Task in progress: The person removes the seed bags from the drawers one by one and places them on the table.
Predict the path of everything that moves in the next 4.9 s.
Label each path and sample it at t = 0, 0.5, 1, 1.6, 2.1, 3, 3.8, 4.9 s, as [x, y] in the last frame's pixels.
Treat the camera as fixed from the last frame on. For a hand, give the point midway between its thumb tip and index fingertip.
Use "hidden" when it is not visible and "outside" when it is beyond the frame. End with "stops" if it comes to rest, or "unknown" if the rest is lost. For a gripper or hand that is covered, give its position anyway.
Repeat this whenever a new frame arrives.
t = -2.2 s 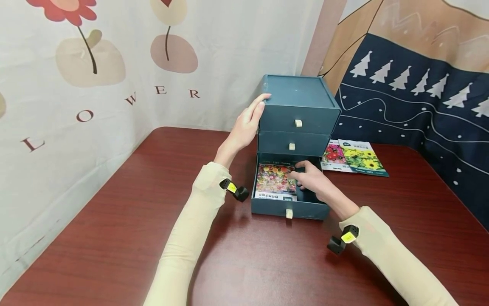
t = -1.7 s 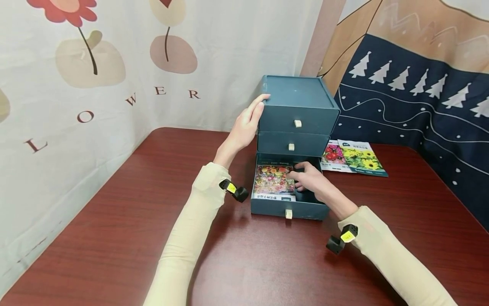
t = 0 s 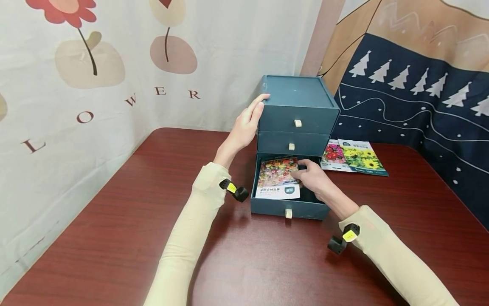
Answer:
seed packet with multicolored flowers: [278, 178] [280, 175] [279, 176] [280, 177] [283, 179] [287, 180] [293, 179] [305, 179]
right hand: [288, 167] [291, 167] [290, 166] [292, 167] [294, 169] [298, 169] [306, 169] [317, 169]

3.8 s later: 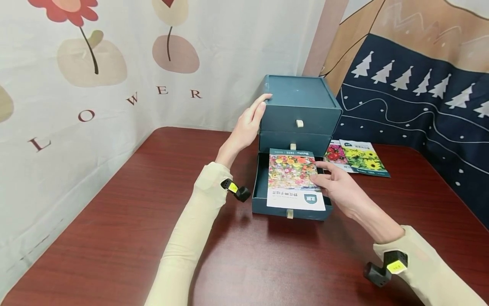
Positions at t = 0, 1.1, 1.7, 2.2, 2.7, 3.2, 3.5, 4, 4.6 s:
seed packet with multicolored flowers: [294, 178] [306, 179] [314, 179] [319, 180] [323, 180] [332, 177] [337, 174] [344, 174] [351, 175]
right hand: [307, 168] [318, 169] [326, 170] [331, 170] [336, 169] [345, 167] [351, 164] [360, 164] [366, 165]

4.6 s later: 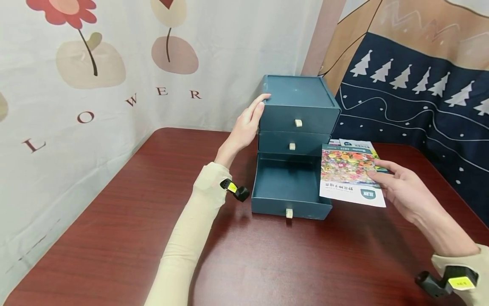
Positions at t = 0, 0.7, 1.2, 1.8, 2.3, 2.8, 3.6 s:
seed packet with multicolored flowers: [351, 174] [359, 174] [367, 169] [373, 161] [378, 157] [382, 154] [389, 148]
right hand: [366, 165] [375, 164] [380, 160] [387, 154] [391, 149] unknown

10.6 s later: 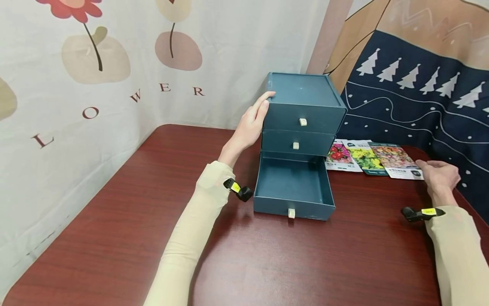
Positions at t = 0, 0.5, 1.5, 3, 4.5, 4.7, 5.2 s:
right hand: [416, 162] [417, 157] [406, 147] [380, 141] [352, 139] [348, 141] [338, 145]

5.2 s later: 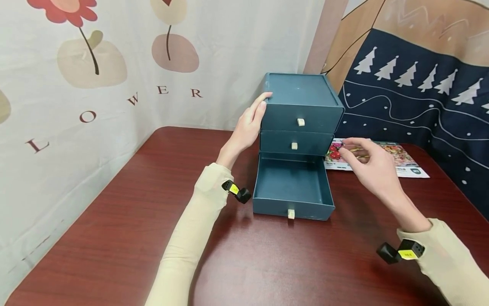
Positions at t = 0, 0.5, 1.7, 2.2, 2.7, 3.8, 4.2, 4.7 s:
right hand: [336, 144] [327, 152] [309, 174] [302, 187] [298, 199] [291, 217] [290, 219] [288, 222]

